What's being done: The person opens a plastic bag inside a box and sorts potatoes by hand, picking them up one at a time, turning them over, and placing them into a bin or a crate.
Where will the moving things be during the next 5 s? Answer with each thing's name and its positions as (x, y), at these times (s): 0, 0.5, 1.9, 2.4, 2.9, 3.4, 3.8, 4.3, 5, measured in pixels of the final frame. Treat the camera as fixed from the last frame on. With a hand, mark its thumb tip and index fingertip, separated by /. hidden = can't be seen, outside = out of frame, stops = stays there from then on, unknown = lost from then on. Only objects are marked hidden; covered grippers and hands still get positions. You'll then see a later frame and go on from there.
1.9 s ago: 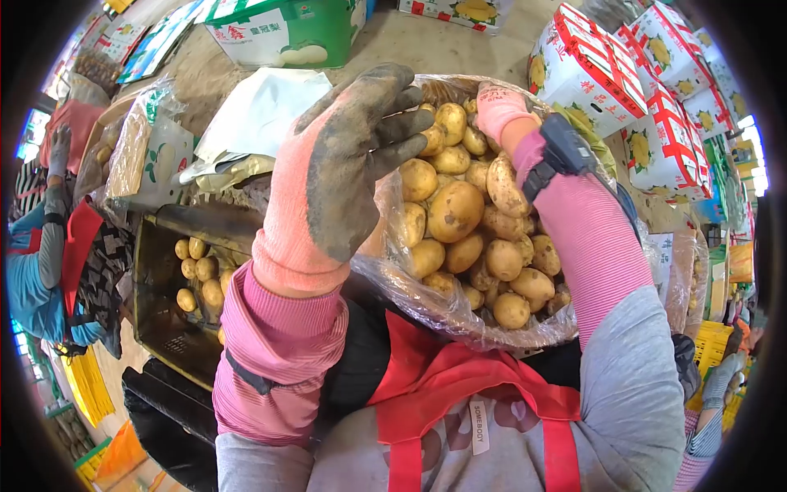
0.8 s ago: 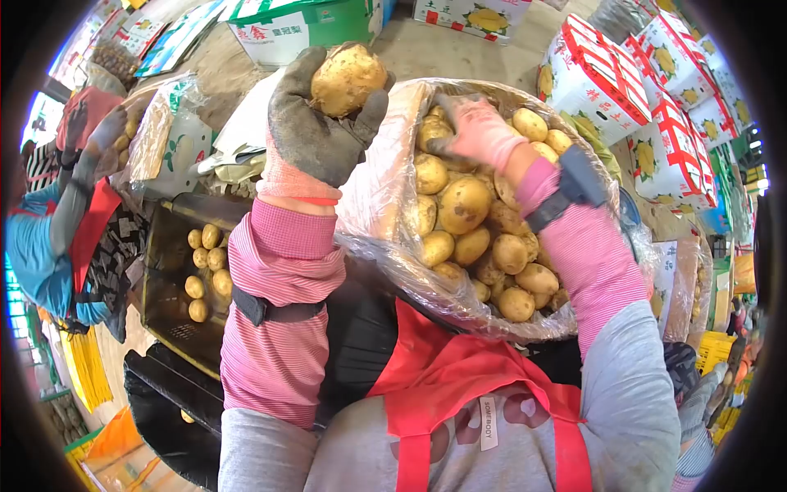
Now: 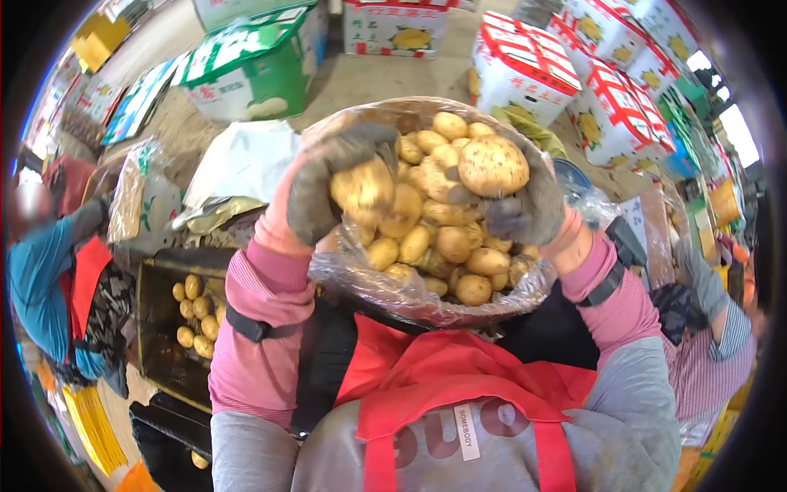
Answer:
rough yellow potato: (363, 191) (432, 255) hidden hidden hidden hidden hidden hidden hidden
round speckled potato: (493, 166) (486, 220) hidden hidden hidden hidden hidden hidden hidden
oblong dirt-streaked potato: hidden hidden hidden (444, 181) (424, 189) (445, 206) (452, 206) (460, 219) (466, 213)
left hand: (356, 145)/(386, 133) (452, 237)/(467, 214) unknown
right hand: (506, 132)/(461, 144) (518, 178)/(464, 208) (513, 193)/(480, 184) (450, 202)/(458, 164) (446, 217)/(446, 164) (496, 232)/(501, 204) (513, 204)/(495, 197) (504, 210)/(466, 244) (497, 251)/(481, 178)

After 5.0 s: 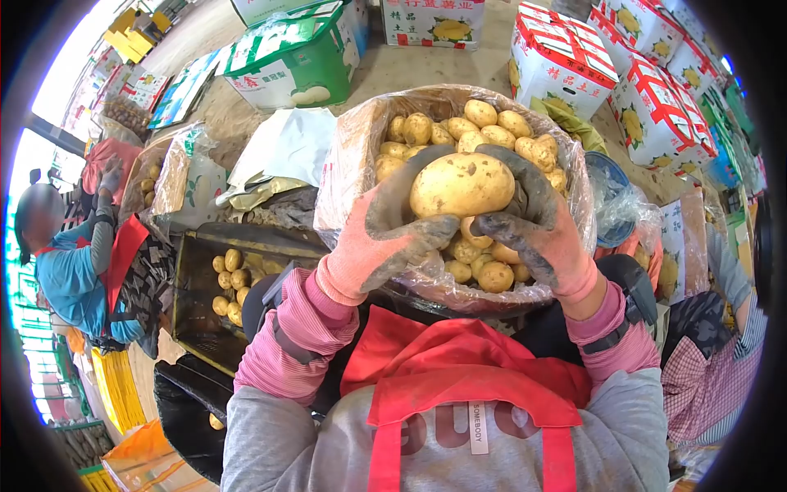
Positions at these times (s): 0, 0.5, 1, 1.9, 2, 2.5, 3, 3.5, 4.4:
oblong dirt-streaked potato: (462, 186) (237, 219) hidden hidden hidden hidden hidden hidden hidden
large smooth oval potato: (423, 193) (423, 193) (427, 201) (487, 212) (491, 210) (486, 207) (466, 207) (459, 195) hidden
left hand: (456, 222)/(445, 157) (224, 234)/(234, 209) (205, 256)/(205, 236) (436, 189)/(441, 196) (435, 189)/(435, 188) (444, 203)/(450, 177) (442, 192)/(450, 161) (456, 217)/(437, 146) unknown
right hand: (491, 223)/(483, 154) (475, 202)/(471, 173) (432, 211)/(428, 168) (517, 172)/(463, 199) (519, 173)/(467, 196) (526, 176)/(474, 190) (511, 217)/(478, 233) (521, 216)/(486, 194) (481, 217)/(465, 227)

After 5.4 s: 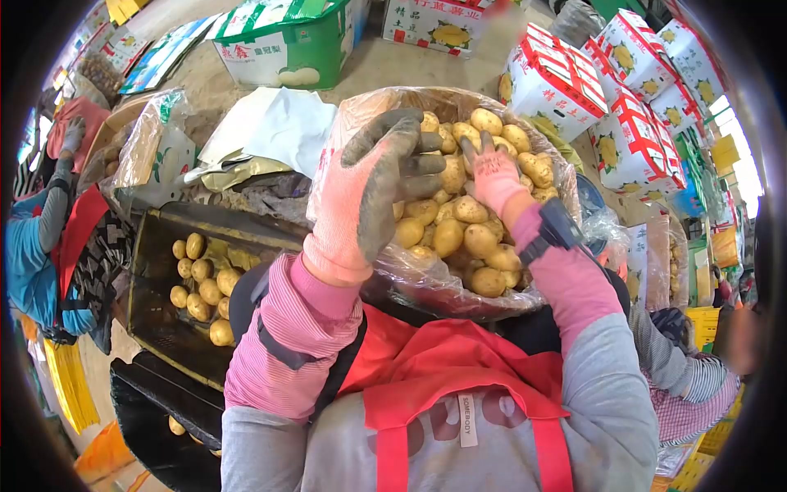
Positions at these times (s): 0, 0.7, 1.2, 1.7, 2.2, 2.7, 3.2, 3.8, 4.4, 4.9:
large mud-marked potato: hidden (534, 224) (529, 228) (507, 229) (530, 208) (516, 230) (513, 225) (520, 206) (515, 221) (282, 158)
left hand: (410, 127)/(420, 120) (520, 227)/(519, 184) (496, 211)/(483, 165) (473, 210)/(468, 186) (508, 213)/(500, 183) (502, 211)/(497, 183) (476, 192)/(467, 161) (484, 211)/(492, 186) (504, 232)/(514, 186) (287, 196)/(276, 130)
right hand: (473, 179)/(477, 139) (511, 266)/(555, 175) (549, 262)/(518, 191) (552, 188)/(486, 209) (559, 182)/(509, 206) (542, 199)/(502, 218) (543, 198)/(502, 217) (519, 244)/(534, 176) (509, 261)/(544, 183) (509, 237)/(512, 197)

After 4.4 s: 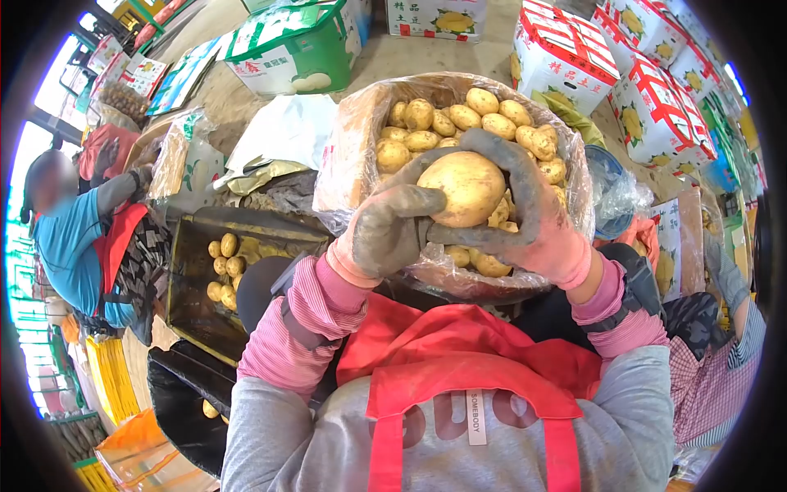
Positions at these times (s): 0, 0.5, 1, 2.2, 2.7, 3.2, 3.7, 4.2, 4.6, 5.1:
large mud-marked potato: (461, 188) (255, 162) hidden hidden hidden hidden hidden hidden hidden hidden
round pale yellow potato: hidden hidden hidden (389, 154) (374, 163) (415, 256) (223, 234) hidden hidden hidden
large speckled oval potato: hidden hidden hidden hidden (456, 169) (483, 180) (202, 155) (208, 316) (95, 444) hidden
left hand: (438, 199)/(465, 154) (260, 191)/(250, 141) (234, 202)/(226, 183) (344, 168)/(376, 114) (314, 145)/(370, 121) (442, 207)/(442, 157) (164, 200)/(202, 160) (205, 317)/(209, 313) (101, 433)/(94, 427) (144, 183)/(163, 141)
right hand: (465, 230)/(483, 143) (497, 212)/(501, 171) (476, 230)/(486, 210) (469, 194)/(467, 156) (456, 196)/(461, 134) (516, 142)/(458, 173) (507, 132)/(487, 149) (459, 228)/(464, 184) (475, 221)/(478, 194) (446, 237)/(458, 188)

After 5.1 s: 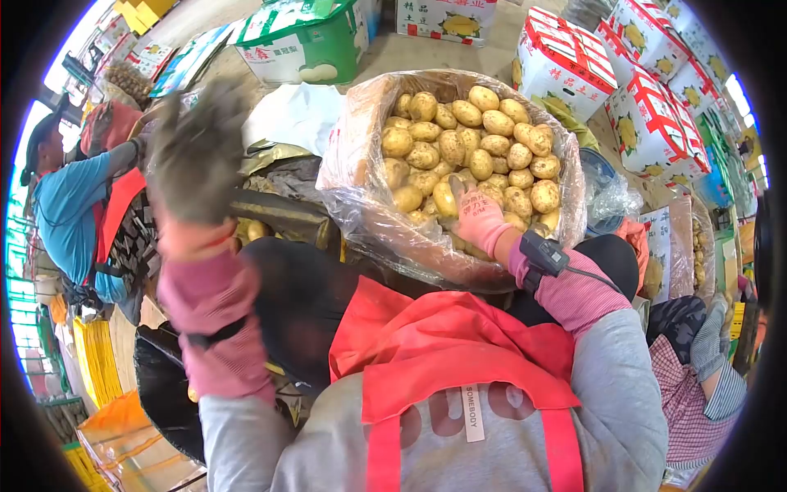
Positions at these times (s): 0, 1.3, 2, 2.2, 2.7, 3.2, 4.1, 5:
smooth yellow potato: hidden (382, 99) (415, 202) (251, 214) hidden hidden hidden hidden
large golden oval potato: hidden hidden (460, 143) (256, 119) (95, 367) hidden hidden hidden
long dirt-flecked potato: hidden hidden hidden hidden hidden hidden (519, 114) (409, 122)
left hand: (170, 128)/(196, 90) (373, 101)/(377, 85) (438, 146)/(454, 134) (240, 149)/(261, 112) (93, 381)/(89, 362) (61, 340)/(66, 319) (399, 95)/(408, 96) (401, 117)/(402, 105)
right hand: (445, 221)/(458, 176) (406, 213)/(418, 178) (497, 125)/(480, 110) (565, 97)/(515, 84) (520, 138)/(498, 127) (526, 131)/(509, 124) (526, 127)/(535, 104) (489, 120)/(504, 107)

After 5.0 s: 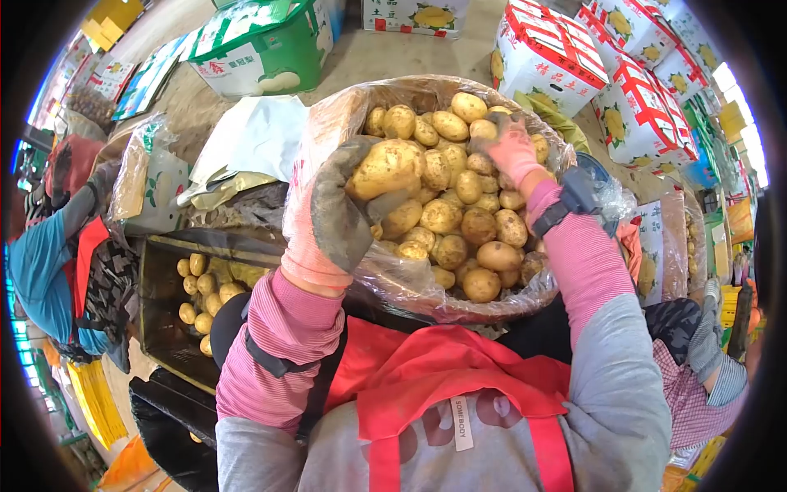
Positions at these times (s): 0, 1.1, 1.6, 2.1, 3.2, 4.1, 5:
tan oval potato: hidden (459, 210) (456, 265) (430, 242) (174, 290) hidden hidden
oblong tan potato: hidden hidden hidden hidden (145, 239) (150, 321) hidden
pale oval potato: hidden hidden hidden hidden hidden (452, 117) (194, 390)
right hand: (478, 136)/(493, 118) (465, 240)/(473, 183) (445, 276)/(445, 211) (503, 131)/(518, 115) (532, 187)/(520, 145) (480, 112)/(421, 124) (402, 237)/(380, 190)

